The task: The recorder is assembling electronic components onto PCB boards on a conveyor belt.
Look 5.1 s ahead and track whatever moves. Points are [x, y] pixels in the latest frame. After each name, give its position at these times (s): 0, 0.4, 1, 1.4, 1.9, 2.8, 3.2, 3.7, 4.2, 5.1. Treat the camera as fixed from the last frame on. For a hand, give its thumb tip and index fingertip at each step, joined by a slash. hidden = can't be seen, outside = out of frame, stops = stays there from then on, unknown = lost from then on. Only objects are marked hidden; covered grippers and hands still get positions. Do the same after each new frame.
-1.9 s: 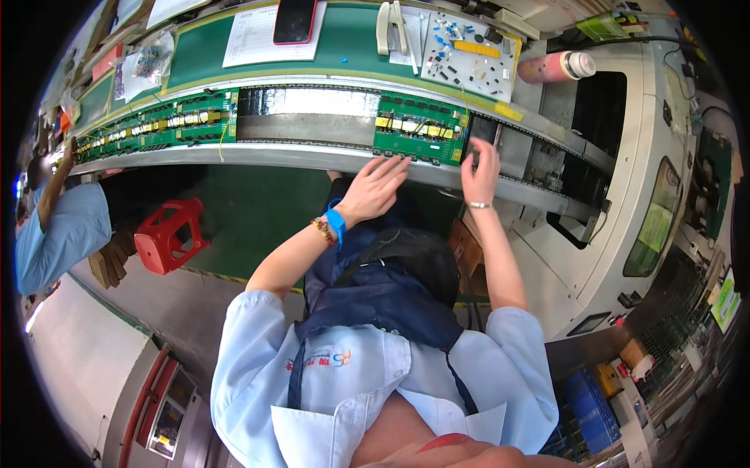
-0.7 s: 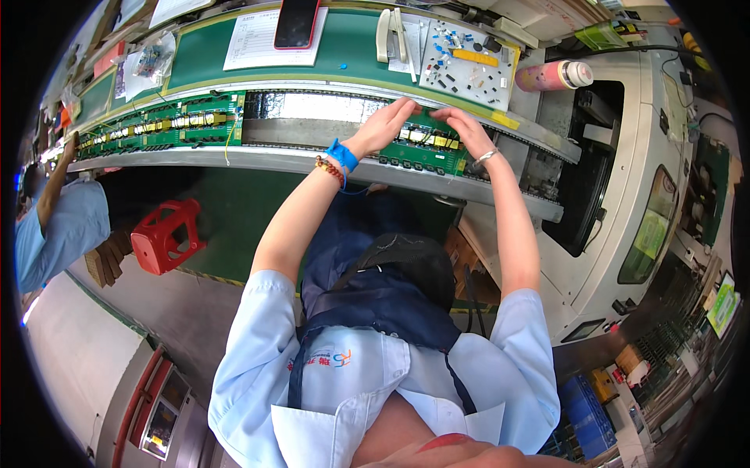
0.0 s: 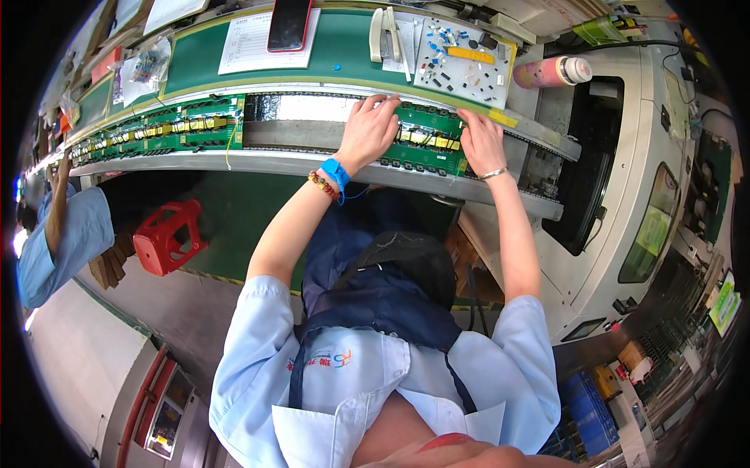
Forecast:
green circuit board with yellow transformers: [427, 139] [431, 140] [435, 138] [438, 140] [442, 141] [454, 140] [451, 143] [438, 140] [460, 144] [526, 164]
green circuit board with yellow transformers: [212, 123] [212, 123] [212, 123] [212, 123] [212, 123] [212, 123] [212, 123] [212, 123] [230, 122] [339, 123]
left hand: [396, 118]/[398, 103] [418, 126]/[424, 105] [395, 134]/[380, 125] [400, 136]/[384, 125] [420, 173]/[426, 159] [441, 184]/[450, 173] [402, 183]/[412, 175] [342, 182]/[347, 176] [196, 143]/[191, 132] [295, 130]/[293, 117]
right hand: [464, 132]/[461, 110] [469, 128]/[466, 112] [426, 173]/[421, 156] [413, 175]/[415, 158] [432, 184]/[438, 165] [499, 177]/[496, 163] [493, 153]/[494, 146] [444, 161]/[445, 147] [408, 126]/[434, 128] [449, 110]/[454, 102]

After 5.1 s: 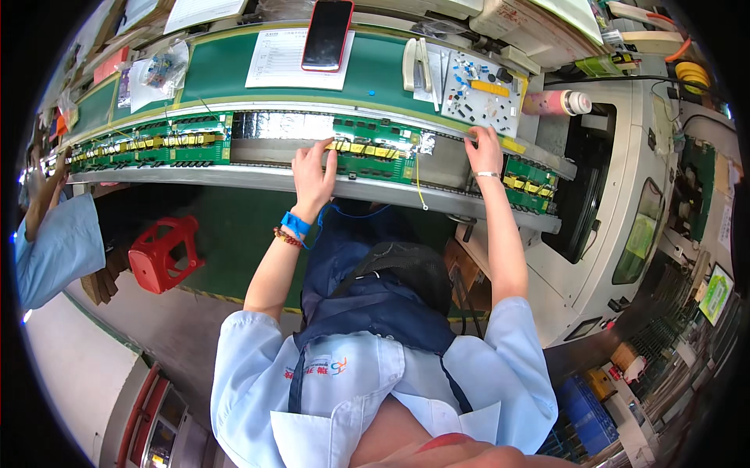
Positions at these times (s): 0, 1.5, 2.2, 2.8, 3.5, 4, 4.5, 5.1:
green circuit board with yellow transformers: [530, 185] [530, 185] [540, 190] [565, 200] [587, 208] [596, 217] [596, 217] hidden
green circuit board with yellow transformers: [375, 149] [387, 153] [393, 154] [394, 154] [404, 155] [413, 155] [415, 155] [442, 160]
left hand: [333, 153]/[329, 140] [401, 193]/[404, 180] [409, 187]/[410, 176] [353, 184]/[360, 164] [386, 198]/[395, 187] [386, 126]/[391, 131] [376, 143]/[378, 133] [407, 162]/[405, 145]
right hand: [466, 139]/[471, 132] [449, 185]/[439, 180] [490, 184]/[501, 176] [526, 190]/[537, 187] [556, 188]/[563, 186] [418, 135]/[407, 135] [444, 140]/[436, 139] [483, 158]/[483, 151]

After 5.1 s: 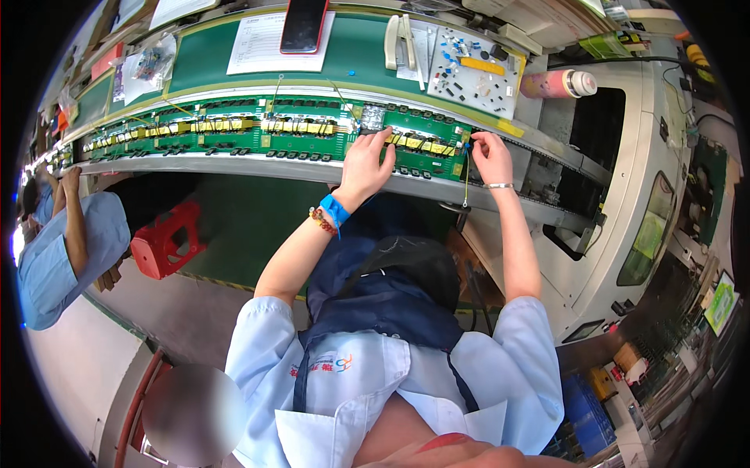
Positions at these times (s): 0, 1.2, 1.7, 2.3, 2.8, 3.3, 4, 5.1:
green circuit board with yellow transformers: [427, 144] [444, 147] [422, 146] [439, 154] stops
left hand: [391, 147]/[389, 130] [446, 165]/[453, 158] [471, 148]/[472, 148] [445, 158]/[448, 152] [417, 168]/[420, 161] [410, 169]/[413, 161] [423, 174]/[423, 166] [440, 173]/[439, 171]
right hand: [475, 144]/[474, 136] [494, 150]/[497, 151] [498, 170]/[497, 168] [467, 154]/[470, 150] [471, 157]/[474, 154] [474, 157]/[478, 156] [477, 156]/[478, 154] [484, 163]/[487, 166]

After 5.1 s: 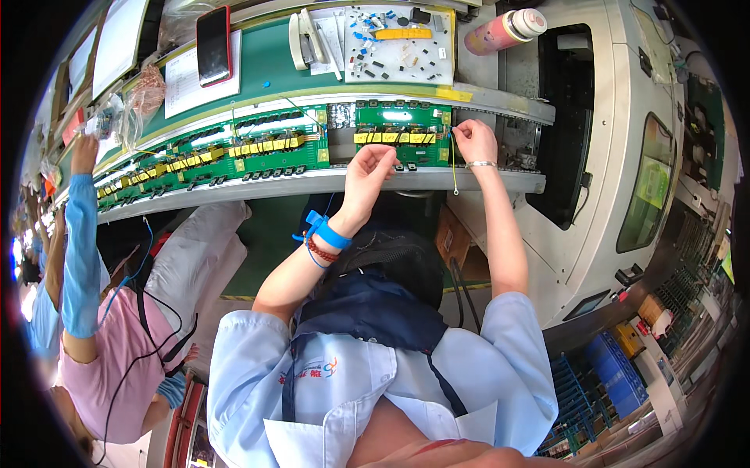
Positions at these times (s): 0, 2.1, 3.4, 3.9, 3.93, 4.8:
green circuit board with yellow transformers: [402, 135] [413, 138] [423, 143] [426, 145] [427, 145] [434, 148]
right hand: [454, 130]/[459, 133] [463, 133]/[468, 136] [467, 133]/[466, 125] [472, 140]/[473, 134] [472, 141]/[472, 135] [480, 177]/[476, 165]

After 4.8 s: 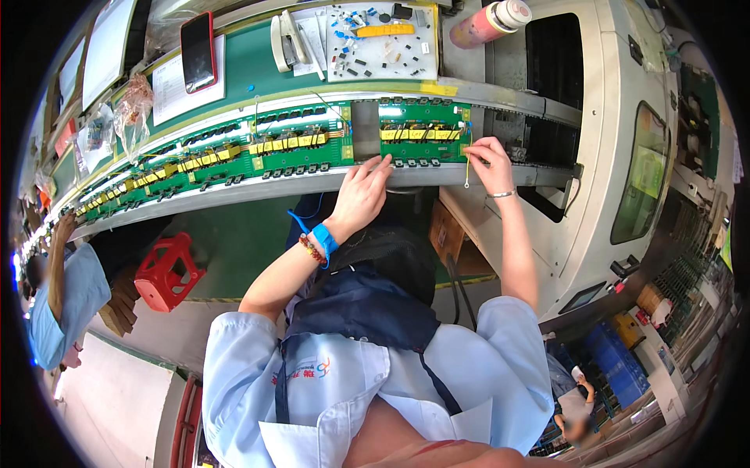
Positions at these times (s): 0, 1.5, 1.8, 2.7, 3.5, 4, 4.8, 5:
green circuit board with yellow transformers: [424, 132] [441, 145] [444, 144] [449, 148] [459, 155] [490, 158] [527, 161] [544, 161]
green circuit board with yellow transformers: [300, 140] [300, 140] [300, 140] [300, 140] [300, 140] [340, 157] stops
left hand: [381, 188]/[389, 170] [407, 126]/[409, 112] [403, 132]/[407, 108] [393, 162]/[404, 139] [325, 206]/[336, 192] [311, 207]/[320, 197] [290, 185]/[284, 166] [297, 176]/[292, 153]
right hand: [471, 159]/[466, 148] [475, 121]/[469, 113] [472, 123]/[467, 115] [459, 131]/[452, 120] [388, 143]/[398, 143] [426, 148]/[439, 147] [474, 154]/[485, 154] [497, 153]/[506, 155]

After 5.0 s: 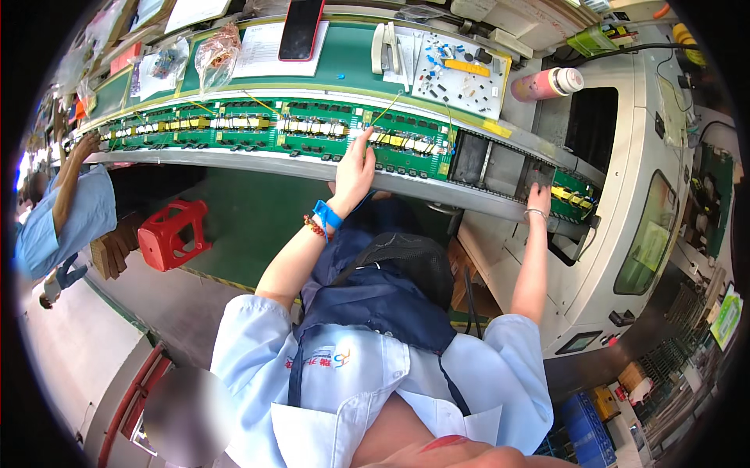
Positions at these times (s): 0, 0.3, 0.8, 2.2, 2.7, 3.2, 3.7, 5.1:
green circuit board with yellow transformers: [405, 143] [410, 141] [432, 145] [437, 144] [439, 146] [441, 144] [442, 144] [447, 140]
left hand: [370, 150]/[370, 130] [372, 149]/[372, 129] [400, 157]/[401, 134] [431, 185]/[441, 167] [381, 182]/[391, 168] [390, 189]/[399, 176] [402, 154]/[412, 142] [373, 152]/[384, 131]
right hand: [533, 181]/[540, 185] [548, 182]/[556, 184] [431, 112]/[433, 102] [481, 140]/[485, 125] [487, 156]/[485, 142] [492, 129]/[490, 122] [477, 125]/[466, 123] [408, 154]/[404, 142]

